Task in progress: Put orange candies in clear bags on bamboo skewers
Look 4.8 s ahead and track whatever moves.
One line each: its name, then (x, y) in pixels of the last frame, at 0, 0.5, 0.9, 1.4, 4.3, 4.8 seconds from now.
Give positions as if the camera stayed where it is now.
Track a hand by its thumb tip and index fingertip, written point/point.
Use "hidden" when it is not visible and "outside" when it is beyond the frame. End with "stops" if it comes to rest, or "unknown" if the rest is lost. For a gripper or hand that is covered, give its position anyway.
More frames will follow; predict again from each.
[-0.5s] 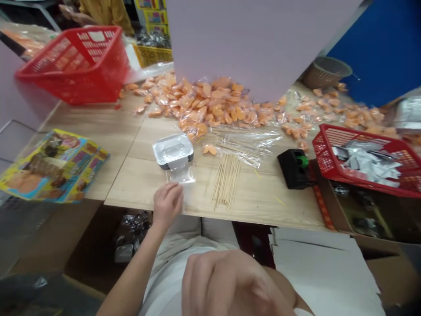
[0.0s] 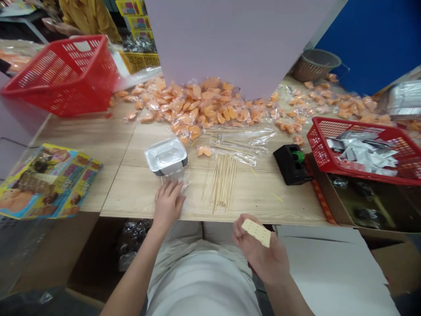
pale rectangular cracker: (256, 233) (251, 215) (244, 216) (240, 218) hidden hidden
clear plastic bag: (176, 188) (178, 188) (182, 189) (184, 194) (182, 189) (182, 187)
left hand: (184, 195)/(183, 183) (183, 185)/(186, 182) (189, 195)/(193, 192) (197, 202)/(197, 193) (196, 194)/(191, 192) (197, 193)/(191, 191)
right hand: (274, 236)/(242, 222) (267, 218)/(244, 204) (257, 219)/(237, 204) (252, 220)/(233, 205) (222, 202)/(221, 202) (230, 181)/(232, 185)

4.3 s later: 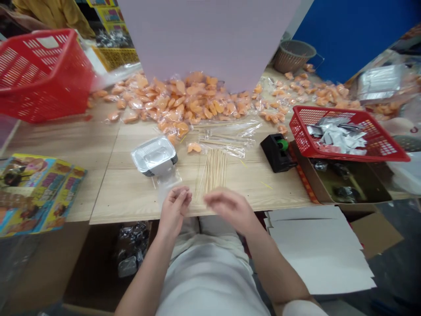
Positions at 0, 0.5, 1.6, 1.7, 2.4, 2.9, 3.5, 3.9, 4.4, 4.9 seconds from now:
clear plastic bag: (173, 187) (172, 185) (169, 187) (170, 185) (172, 188) (181, 197) (174, 213) (171, 220) (180, 226) (209, 231)
small bunch of bamboo skewers: hidden (224, 177) (229, 179) (230, 179) (232, 179) (238, 186) (167, 186) (164, 188) (171, 186) (218, 227)
left hand: (187, 190)/(183, 189) (188, 190)/(182, 188) (176, 187)/(169, 185) (179, 187)/(171, 185) (186, 188)/(179, 187) (197, 193)/(193, 191) (182, 188)/(179, 184) (181, 193)/(179, 188) (189, 192)/(187, 187) (216, 207)/(216, 206)
right hand: (213, 195)/(212, 196) (221, 174)/(223, 178) (229, 171)/(225, 174) (229, 171)/(225, 174) (233, 171)/(230, 172) (237, 172)/(232, 177) (206, 238)/(203, 245) (206, 228)/(202, 228) (208, 225)/(204, 223) (238, 203)/(229, 202)

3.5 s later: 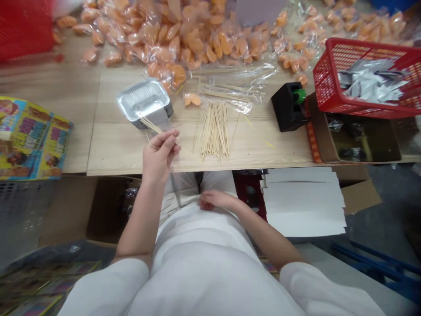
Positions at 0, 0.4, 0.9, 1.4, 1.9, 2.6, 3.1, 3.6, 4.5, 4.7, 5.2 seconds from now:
clear plastic bag: (169, 162) (167, 168) (175, 173) (206, 176) (207, 164) (212, 164) (213, 169) (207, 161) (218, 160) (223, 162) (223, 166)
small bunch of bamboo skewers: (160, 133) (156, 134) (163, 130) (216, 173) (323, 112) (281, 94) (234, 127) (206, 148) (217, 151) (218, 153) (219, 157)
left hand: (176, 136)/(174, 133) (175, 140)/(173, 136) (184, 138)/(182, 136) (214, 155)/(214, 156) (216, 148)/(214, 152) (223, 147)/(219, 148) (229, 148)/(228, 149) (221, 133)/(218, 133) (225, 141)/(229, 139) (227, 144)/(233, 145) (220, 133)/(221, 136)
right hand: (203, 192)/(200, 198) (204, 185)/(200, 186) (206, 183)/(202, 181) (238, 154)/(228, 156) (292, 110)/(269, 124) (281, 85)/(261, 116) (242, 110)/(230, 119) (226, 132)/(229, 116) (232, 139)/(229, 131) (239, 137)/(234, 138) (255, 174)/(255, 181)

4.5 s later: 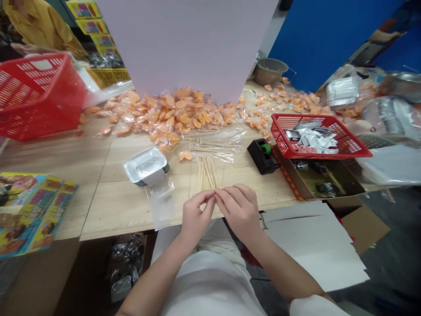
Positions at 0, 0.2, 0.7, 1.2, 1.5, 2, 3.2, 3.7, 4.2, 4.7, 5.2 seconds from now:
clear plastic bag: (209, 219) (213, 221) (213, 222) (213, 223) (211, 228) (209, 230) (217, 142) stops
small bunch of bamboo skewers: (208, 211) (209, 212) (210, 214) (213, 210) (210, 226) (208, 232) (216, 143) stops
clear plastic bag: hidden hidden hidden hidden hidden hidden (163, 191) (164, 198) (162, 202) (183, 211) (195, 231)
left hand: (214, 197)/(218, 195) (216, 200)/(221, 200) (209, 192)/(211, 192) (213, 195)/(216, 192) (214, 204)/(213, 198) (215, 202)/(216, 200) (165, 189)/(162, 181) (169, 200)/(172, 196) (164, 207)/(167, 204) (182, 201)/(182, 189) (200, 207)/(194, 196)
right hand: (219, 196)/(216, 192) (225, 195)/(220, 196) (249, 220)/(251, 227) (225, 206)/(221, 195) (223, 200)/(216, 190) (228, 201)/(218, 204) (240, 130)/(239, 138) (218, 180)/(214, 178) (165, 190)/(170, 200) (186, 221)/(186, 224) (196, 209)/(197, 203)

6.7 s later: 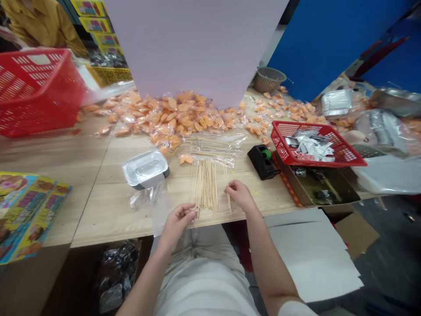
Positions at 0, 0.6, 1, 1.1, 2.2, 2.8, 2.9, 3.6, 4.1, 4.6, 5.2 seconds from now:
clear plastic bag: (192, 232) (198, 237) (203, 239) (203, 244) (205, 236) (206, 237) (207, 238) (206, 236) (208, 238) (201, 235) (205, 238)
small bunch of bamboo skewers: (228, 196) (239, 188) (230, 183) (226, 186) (204, 229) (203, 232) (205, 235) (202, 233) (206, 236) (199, 227) (200, 234)
left hand: (196, 212)/(194, 207) (203, 215)/(202, 209) (210, 222)/(211, 215) (211, 222)/(212, 217) (213, 219)/(212, 207) (208, 211)/(211, 211) (208, 210)/(209, 210) (207, 214)/(211, 214) (211, 217)/(216, 220) (200, 205)/(203, 206) (208, 211)/(211, 207)
right hand: (227, 189)/(225, 189) (235, 190)/(236, 194) (215, 196)/(215, 198) (212, 200)/(212, 203) (214, 209)/(215, 213) (217, 208)/(216, 213) (219, 208)/(216, 207) (213, 213)/(204, 208) (217, 210)/(213, 216) (244, 225)/(243, 230) (227, 224)/(225, 211)

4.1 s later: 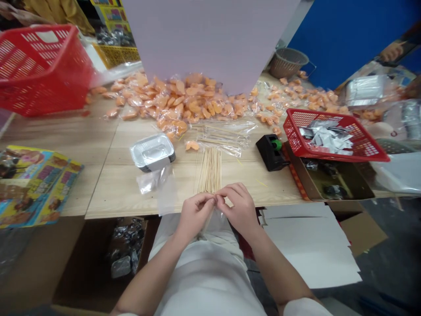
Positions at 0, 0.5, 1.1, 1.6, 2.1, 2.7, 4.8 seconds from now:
clear plastic bag: (210, 219) (204, 215) (208, 218) (207, 224) (208, 223) (207, 228) (224, 133)
small bunch of bamboo skewers: (208, 218) (202, 208) (203, 214) (206, 224) (206, 223) (206, 228) (223, 134)
left hand: (214, 200)/(219, 203) (204, 188)/(207, 189) (211, 193)/(215, 190) (216, 198)/(216, 201) (218, 198)/(219, 200) (219, 199)/(220, 202) (153, 181)/(141, 172)
right hand: (221, 194)/(216, 199) (246, 211)/(245, 216) (230, 207)/(229, 195) (225, 194)/(216, 188) (224, 194)/(216, 185) (228, 198)/(215, 196) (225, 173)/(222, 171)

